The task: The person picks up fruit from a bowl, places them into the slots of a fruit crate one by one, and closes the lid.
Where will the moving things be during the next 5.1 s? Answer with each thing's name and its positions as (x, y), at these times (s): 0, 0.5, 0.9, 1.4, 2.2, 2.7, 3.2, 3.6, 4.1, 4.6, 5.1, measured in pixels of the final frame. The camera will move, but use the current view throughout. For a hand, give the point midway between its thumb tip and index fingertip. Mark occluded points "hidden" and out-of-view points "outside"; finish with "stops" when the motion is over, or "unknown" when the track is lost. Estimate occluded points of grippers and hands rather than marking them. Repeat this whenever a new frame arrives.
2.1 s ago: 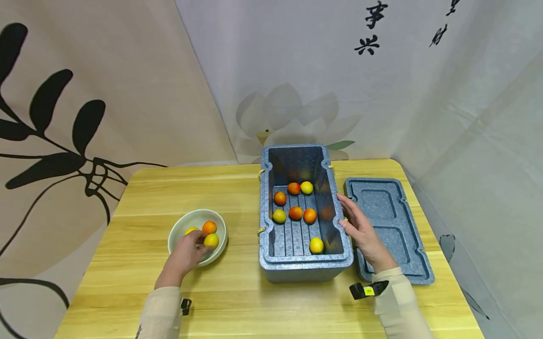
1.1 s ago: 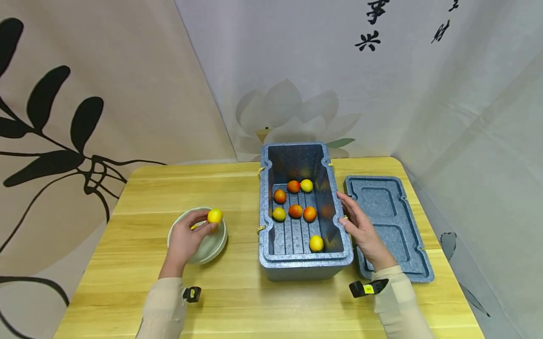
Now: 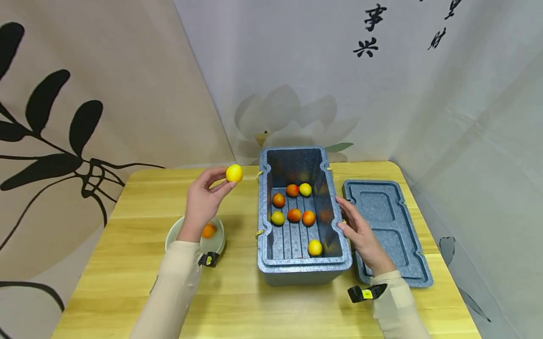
small yellow fruit: (234, 173) (253, 158) (269, 152) (283, 149) (292, 152) (312, 219) stops
left hand: (228, 178) (249, 163) (264, 155) (277, 153) (284, 154) (282, 156) (274, 159) (242, 166) (194, 192) (196, 213) (200, 220)

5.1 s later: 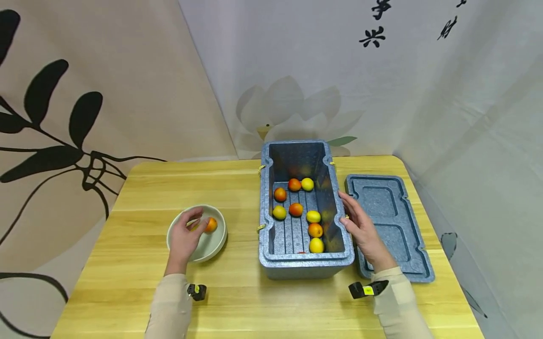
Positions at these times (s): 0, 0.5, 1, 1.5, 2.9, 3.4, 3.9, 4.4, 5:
small orange-red fruit: (210, 225) (210, 224) (209, 226) (211, 226) (210, 198) (227, 182) (233, 175) (244, 165) (251, 156)
left hand: (201, 214) (203, 220) (208, 224) (209, 224) (206, 198) (222, 181) (227, 174) (237, 166) (244, 156)

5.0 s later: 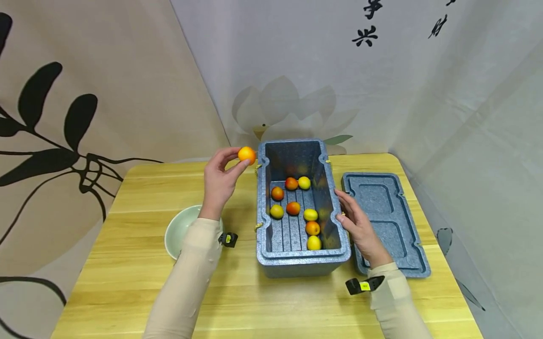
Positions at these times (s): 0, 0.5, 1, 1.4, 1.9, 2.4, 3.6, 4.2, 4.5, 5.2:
small orange-red fruit: (247, 155) (260, 149) (276, 147) (283, 148) (295, 171) (291, 202) stops
left hand: (241, 156) (253, 149) (269, 147) (278, 148) (284, 150) (274, 155) (209, 201) (198, 223) (191, 228) (193, 240)

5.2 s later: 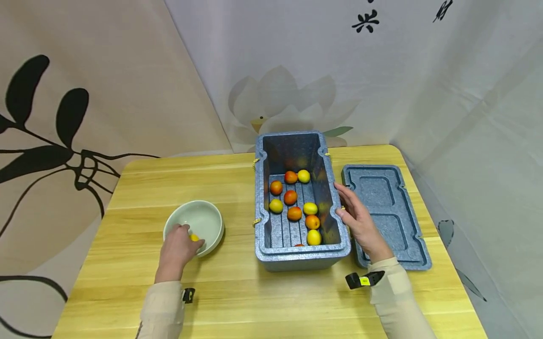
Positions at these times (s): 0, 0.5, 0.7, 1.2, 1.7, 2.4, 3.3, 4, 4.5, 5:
small yellow fruit: (194, 239) (196, 240) (195, 240) (197, 237) (200, 221) (215, 197) (241, 164) (262, 142) (276, 137) (284, 135)
left hand: (191, 236) (191, 240) (192, 240) (194, 236) (197, 218) (212, 196) (239, 163) (259, 140) (272, 135) (280, 133)

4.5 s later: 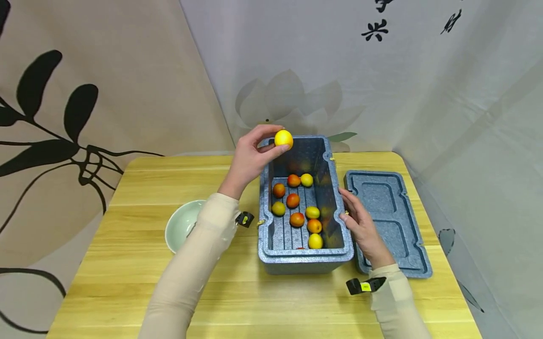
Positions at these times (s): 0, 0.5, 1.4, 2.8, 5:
small yellow fruit: (283, 140) (291, 138) (284, 140) (293, 204) (293, 204)
left hand: (279, 138) (287, 136) (282, 138) (241, 211) unknown
right hand: (334, 200) (334, 200) (334, 200) (354, 203) (418, 234)

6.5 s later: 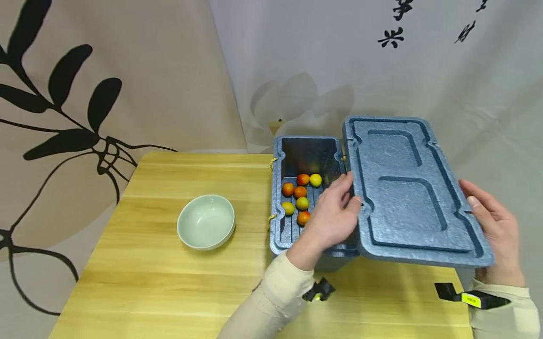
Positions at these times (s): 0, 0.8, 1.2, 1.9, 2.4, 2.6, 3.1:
blue-gray foam crate lid: (407, 182) (319, 168) (318, 169) (325, 123) (340, 149) (332, 159) (323, 167)
left hand: (352, 183) (271, 171) (269, 171) (259, 140) (264, 140) (261, 145) (271, 167)
right hand: (457, 191) (360, 171) (358, 171) (374, 147) (392, 141) (383, 146) (365, 157)

